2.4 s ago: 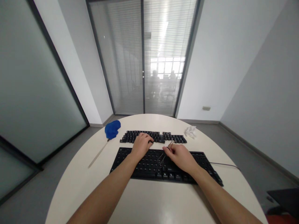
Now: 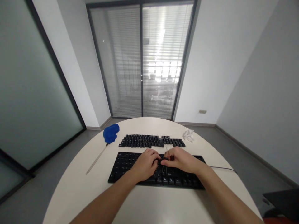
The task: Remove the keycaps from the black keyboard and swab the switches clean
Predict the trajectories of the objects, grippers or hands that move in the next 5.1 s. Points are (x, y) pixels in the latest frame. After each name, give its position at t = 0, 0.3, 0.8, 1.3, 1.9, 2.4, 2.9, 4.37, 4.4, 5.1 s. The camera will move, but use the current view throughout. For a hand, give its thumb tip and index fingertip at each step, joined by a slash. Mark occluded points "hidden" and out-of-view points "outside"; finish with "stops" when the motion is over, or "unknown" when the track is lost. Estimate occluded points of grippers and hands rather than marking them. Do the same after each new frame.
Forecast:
left hand: (157, 161)/(162, 160) (158, 162)/(162, 160) (157, 160)/(159, 160) (156, 159)/(159, 159) (162, 177)/(162, 172) (162, 177)/(162, 172) (163, 178)/(163, 171) (162, 177)/(161, 167) (162, 177)/(161, 168) (164, 176)/(163, 174)
right hand: (161, 162)/(169, 166) (162, 161)/(170, 169) (160, 159)/(166, 167) (161, 160)/(166, 167) (162, 158)/(166, 167) (162, 157)/(165, 165) (163, 156)/(167, 165) stops

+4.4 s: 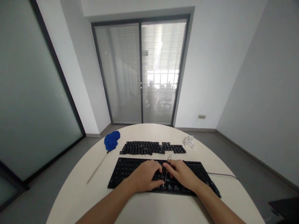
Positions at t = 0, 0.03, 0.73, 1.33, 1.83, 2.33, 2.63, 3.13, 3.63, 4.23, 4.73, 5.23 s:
wire keycap puller: (168, 166) (168, 166) (169, 164) (169, 163) (169, 163) (168, 160) (166, 161) (167, 161) (167, 161) (170, 161) (172, 160) (172, 161)
small black keycap: hidden hidden (164, 181) (164, 178) (164, 178) (160, 170) (159, 166) (159, 169) (159, 170) (157, 167) (157, 152) (156, 153)
left hand: (162, 183)/(161, 173) (162, 184)/(161, 174) (164, 183)/(163, 180) (164, 181)/(165, 178) (164, 178)/(163, 177) (160, 170)/(161, 170) (158, 168)/(159, 160) (160, 173)/(163, 167) (162, 176)/(162, 173) (157, 169)/(161, 166) (155, 154)/(159, 152) (154, 154)/(158, 153)
right hand: (164, 163)/(168, 173) (163, 163)/(168, 173) (164, 161)/(168, 172) (164, 161)/(169, 172) (164, 161)/(169, 171) (164, 158)/(169, 169) (163, 159)/(168, 172) (164, 159)/(168, 171) (164, 159)/(168, 170) (167, 158)/(171, 169) (168, 158)/(174, 168) (169, 158)/(175, 168)

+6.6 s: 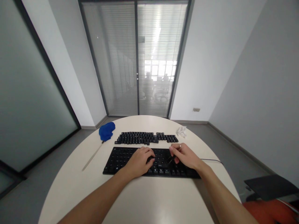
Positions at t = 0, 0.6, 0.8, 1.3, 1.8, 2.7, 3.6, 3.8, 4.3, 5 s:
wire keycap puller: (175, 154) (172, 154) (170, 153) (166, 152) (166, 153) (178, 158) (177, 159) (175, 160) (172, 159) (171, 159)
left hand: (153, 160)/(155, 158) (157, 168)/(159, 161) (156, 168)/(158, 160) (152, 165)/(158, 159) (151, 164)/(158, 159) (155, 166)/(158, 159) (155, 166)/(157, 160) (153, 165)/(157, 160) stops
right hand: (169, 147)/(173, 157) (168, 154)/(165, 155) (169, 152)/(165, 151) (163, 151)/(161, 147) (163, 153)/(157, 148) (177, 162)/(171, 158) (176, 165)/(170, 159) (173, 166)/(168, 159) (169, 165)/(167, 160) (168, 163)/(167, 161)

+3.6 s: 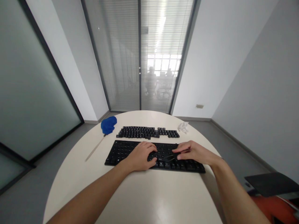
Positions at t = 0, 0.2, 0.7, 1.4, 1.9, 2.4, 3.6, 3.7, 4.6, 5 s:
wire keycap puller: (178, 153) (176, 153) (173, 152) (172, 153) (171, 151) (168, 152) (166, 150) (165, 149) (172, 152) (173, 153)
right hand: (177, 158)/(171, 153) (174, 159)/(169, 153) (170, 158)/(168, 154) (169, 156)/(168, 154) (167, 156)/(167, 154) (161, 156)/(160, 154) (162, 150)/(162, 152) (163, 148)/(163, 152) (165, 155)/(167, 156) (167, 158)/(170, 157)

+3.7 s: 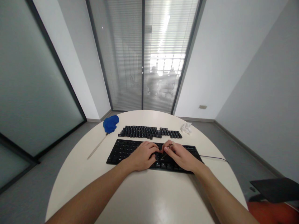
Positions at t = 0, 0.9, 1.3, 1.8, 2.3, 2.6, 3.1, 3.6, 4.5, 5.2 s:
wire keycap puller: (167, 150) (174, 153) (175, 154) (174, 154) (174, 154) (174, 154) (177, 150) (174, 149) (172, 144) (175, 142)
long black keycap: (164, 160) (164, 160) (164, 160) (165, 160) (164, 160) (164, 159) (165, 156) (162, 152) (162, 160) (161, 155)
left hand: (155, 156)/(161, 153) (155, 155)/(160, 152) (159, 160)/(162, 154) (161, 164)/(164, 158) (161, 163)/(163, 158) (162, 163)/(163, 158) (162, 162)/(161, 157) (159, 154)/(161, 151) stops
right hand: (164, 148)/(165, 152) (166, 155)/(169, 157) (169, 159)/(172, 158) (169, 159)/(172, 158) (167, 158)/(172, 157) (168, 159)/(172, 157) (168, 154)/(174, 154) (167, 152)/(166, 150) (166, 146)/(166, 144) (170, 144)/(169, 141)

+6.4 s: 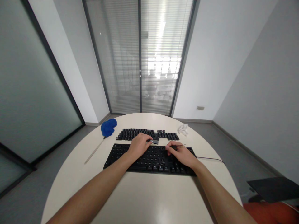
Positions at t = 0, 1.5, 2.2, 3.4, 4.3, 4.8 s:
wire keycap puller: (174, 147) (173, 152) (176, 151) (176, 153) (172, 156) (173, 155)
black keyboard: (153, 159) (152, 158) (152, 158) (147, 160) stops
left hand: (152, 142)/(153, 140) (156, 162)/(157, 149) (160, 161)/(157, 146) (158, 168)/(158, 152) (162, 171)/(164, 155) (162, 171)/(163, 154)
right hand: (166, 146)/(168, 152) (165, 154)/(169, 157) (169, 148)/(172, 155) (167, 151)/(172, 161) (161, 159)/(168, 167) (164, 155)/(168, 164)

